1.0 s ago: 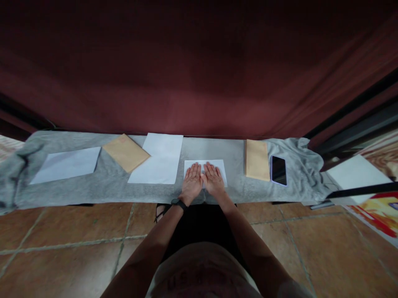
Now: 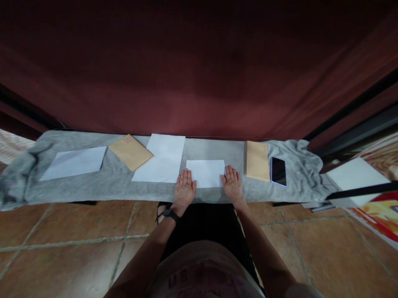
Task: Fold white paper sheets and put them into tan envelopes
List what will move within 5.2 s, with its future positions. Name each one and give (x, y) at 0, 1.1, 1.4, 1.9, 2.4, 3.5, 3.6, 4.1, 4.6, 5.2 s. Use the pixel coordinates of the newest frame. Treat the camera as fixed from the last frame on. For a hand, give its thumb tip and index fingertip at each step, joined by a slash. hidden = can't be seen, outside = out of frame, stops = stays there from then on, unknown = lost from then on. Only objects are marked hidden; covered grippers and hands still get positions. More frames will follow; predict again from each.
left hand: (194, 182)/(190, 172) (195, 193)/(191, 180) (201, 187)/(199, 175) (204, 177)/(203, 167) (204, 171)/(201, 161) (203, 184)/(201, 173) (209, 186)/(208, 174) (208, 188)/(206, 177) (207, 187)/(204, 175) (199, 181)/(196, 171)
right hand: (223, 177)/(227, 168) (219, 190)/(222, 178) (218, 185)/(219, 175) (207, 177)/(207, 169) (209, 169)/(211, 161) (223, 177)/(227, 167) (219, 181)/(220, 170) (214, 186)/(214, 175) (214, 184)/(217, 173) (221, 182)/(226, 173)

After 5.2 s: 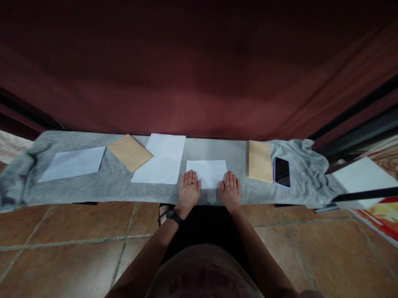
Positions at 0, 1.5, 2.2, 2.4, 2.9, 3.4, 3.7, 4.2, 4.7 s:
folded white paper sheet: (206, 175) (207, 174) (207, 175) (207, 174) (207, 175) (219, 150) (209, 167) (208, 175) (210, 176)
left hand: (199, 182)/(196, 172) (204, 175)/(199, 165) (200, 185)/(200, 174) (200, 185)/(200, 174) (200, 184)/(199, 173) (191, 182)/(190, 170) (183, 179)/(184, 170) (215, 188)/(218, 181) (210, 172)/(210, 162)
right hand: (222, 184)/(227, 174) (219, 171)/(223, 162) (227, 178)/(229, 170) (227, 181)/(228, 174) (226, 178)/(227, 178) (234, 163)/(230, 160) (216, 188)/(210, 185) (218, 200)/(210, 192) (217, 200)/(211, 190)

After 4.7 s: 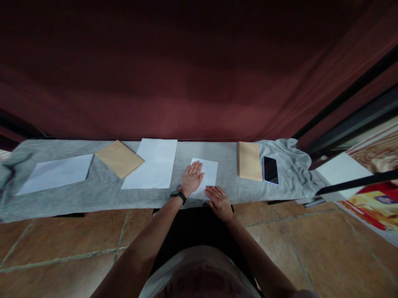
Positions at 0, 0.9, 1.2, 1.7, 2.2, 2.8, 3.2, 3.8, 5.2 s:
folded white paper sheet: (203, 178) (204, 180) (204, 180) (204, 176) (203, 163) (201, 180) (200, 180) (200, 177) (199, 176)
left hand: (202, 174)/(202, 165) (192, 174)/(192, 176) (194, 177)/(192, 174) (198, 167)/(195, 167) (189, 169)/(191, 168) (187, 199)/(194, 187) (186, 194)/(192, 191) (187, 183)/(188, 184) (194, 183)/(196, 176)
right hand: (211, 201)/(203, 192) (214, 201)/(207, 194) (214, 203)/(206, 197) (223, 178)/(224, 171) (220, 172)/(217, 167) (219, 193)/(210, 188) (215, 195)/(208, 190) (211, 180)/(214, 173) (200, 187)/(200, 178)

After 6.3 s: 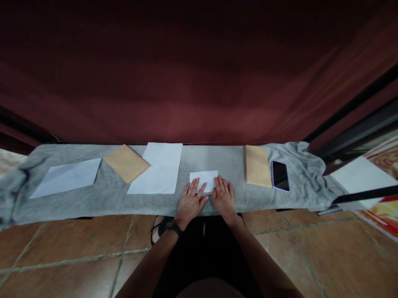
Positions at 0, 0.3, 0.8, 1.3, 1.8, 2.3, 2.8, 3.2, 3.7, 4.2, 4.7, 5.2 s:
folded white paper sheet: (204, 181) (204, 182) (204, 182) (204, 182) (204, 183) (204, 181) (203, 182) (205, 183) (206, 171) stops
right hand: (216, 190)/(216, 179) (215, 190)/(216, 179) (215, 190)/(215, 179) (215, 190)/(215, 179) (213, 189)/(215, 179) (205, 186)/(203, 177) (214, 176)/(213, 169) (215, 175)/(214, 172) (216, 162)/(213, 161) (216, 163)/(214, 158) (206, 172)/(204, 166) (212, 176)/(214, 166)

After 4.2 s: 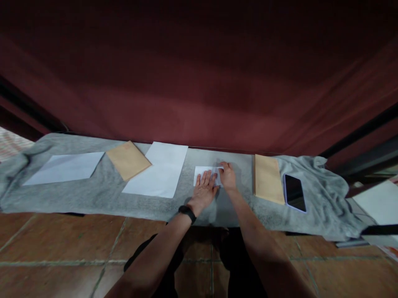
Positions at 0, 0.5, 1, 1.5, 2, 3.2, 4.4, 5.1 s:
left hand: (216, 187)/(215, 175) (210, 186)/(213, 174) (207, 181)/(202, 169) (208, 182)/(206, 170) (207, 182)/(209, 172) (214, 183)/(212, 172) (205, 180)/(205, 169) (217, 187)/(214, 175)
right hand: (222, 169)/(220, 164) (210, 178)/(209, 171) (216, 184)/(219, 173) (221, 184)/(223, 174) (208, 180)/(209, 172) (220, 178)/(222, 169) (208, 181)/(210, 172) (219, 183)/(221, 173)

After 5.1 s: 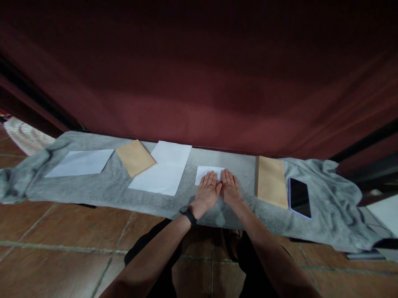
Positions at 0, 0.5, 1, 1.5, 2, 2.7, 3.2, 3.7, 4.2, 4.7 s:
folded white paper sheet: (210, 177) (210, 177) (210, 177) (211, 177) (213, 177) (211, 178) (225, 163) (212, 174) stops
left hand: (218, 187)/(215, 175) (214, 187)/(214, 175) (213, 188)/(216, 176) (211, 183)/(212, 173) (206, 178)/(202, 167) (201, 173)/(198, 165) (209, 171)/(206, 165) (198, 172)/(199, 159) (206, 177)/(209, 168) (210, 179)/(211, 169)
right hand: (220, 184)/(223, 173) (216, 181)/(217, 171) (211, 179)/(212, 171) (216, 180)/(218, 170) (220, 181)/(225, 171) (206, 190)/(214, 176) (230, 164)/(223, 161) (226, 177)/(225, 169) (224, 174)/(225, 167) (212, 177)/(214, 169)

